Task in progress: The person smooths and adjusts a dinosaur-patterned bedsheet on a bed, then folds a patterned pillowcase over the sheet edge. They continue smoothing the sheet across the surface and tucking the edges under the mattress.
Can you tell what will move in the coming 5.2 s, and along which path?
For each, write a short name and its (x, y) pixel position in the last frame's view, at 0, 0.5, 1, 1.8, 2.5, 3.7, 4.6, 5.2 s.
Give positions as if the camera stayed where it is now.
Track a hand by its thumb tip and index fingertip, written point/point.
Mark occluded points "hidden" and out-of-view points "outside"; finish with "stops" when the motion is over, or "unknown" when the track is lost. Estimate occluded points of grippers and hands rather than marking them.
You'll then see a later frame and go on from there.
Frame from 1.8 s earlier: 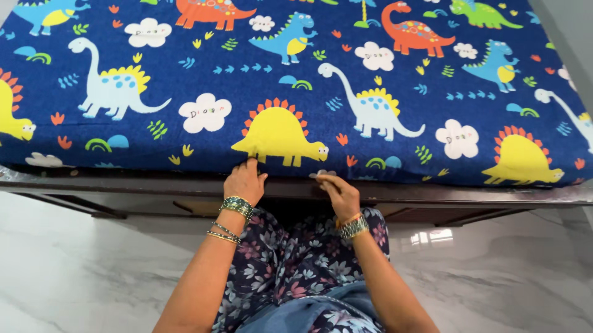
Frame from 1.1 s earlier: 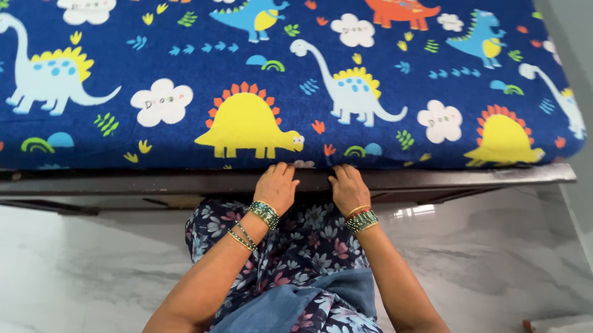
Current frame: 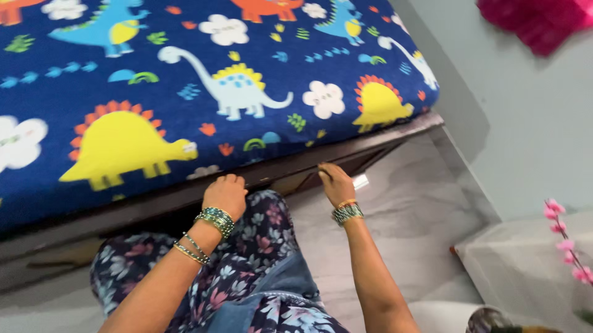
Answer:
blue dinosaur-patterned bedsheet: (190, 88) (231, 84) (239, 76) (253, 82) (269, 89) (270, 84) (274, 89) (270, 89)
left hand: (245, 192)/(239, 185) (302, 165)/(298, 150) (301, 161)/(304, 152) (301, 162)/(305, 153) (303, 165)/(315, 152) (354, 156)/(366, 147) stops
right hand: (321, 171)/(321, 164) (324, 142)/(325, 144) (329, 144)/(331, 141) (393, 94)/(380, 93) (426, 93)/(409, 100) (442, 105)/(433, 114) (431, 89)/(429, 102) (430, 78)/(439, 86)

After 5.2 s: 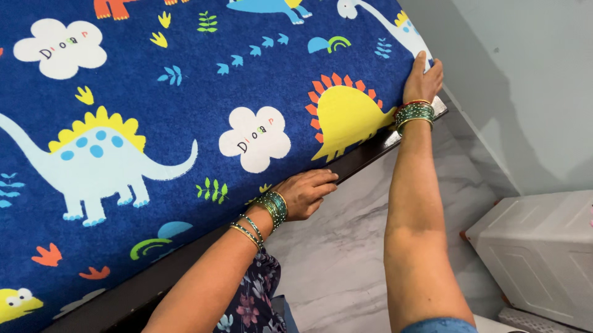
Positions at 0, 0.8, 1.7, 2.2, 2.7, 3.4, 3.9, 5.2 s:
blue dinosaur-patterned bedsheet: (171, 125) (171, 125) (168, 120) (163, 122) (129, 125) outside outside outside
left hand: (319, 199)/(333, 188) (319, 199)/(333, 187) (319, 200)/(334, 188) (298, 217)/(324, 193) (179, 294)/(208, 253) (168, 294)/(199, 262) outside/(160, 313) outside
right hand: (422, 53)/(437, 60) (437, 60)/(421, 76) (381, 131)/(385, 117) (373, 124)/(382, 111) (372, 123)/(378, 117) (299, 183)/(299, 172) (74, 247)/(58, 203) outside

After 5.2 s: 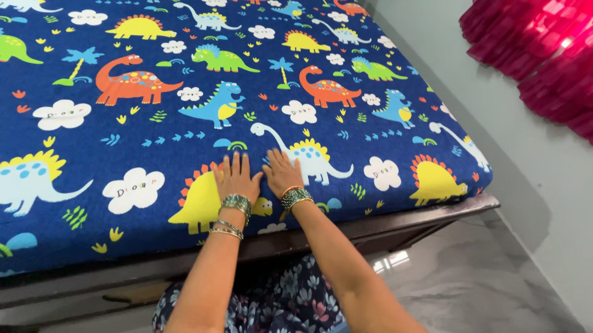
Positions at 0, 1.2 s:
left hand: (261, 172)/(242, 151) (219, 172)/(196, 154)
right hand: (263, 167)/(270, 149) (299, 161)/(309, 148)

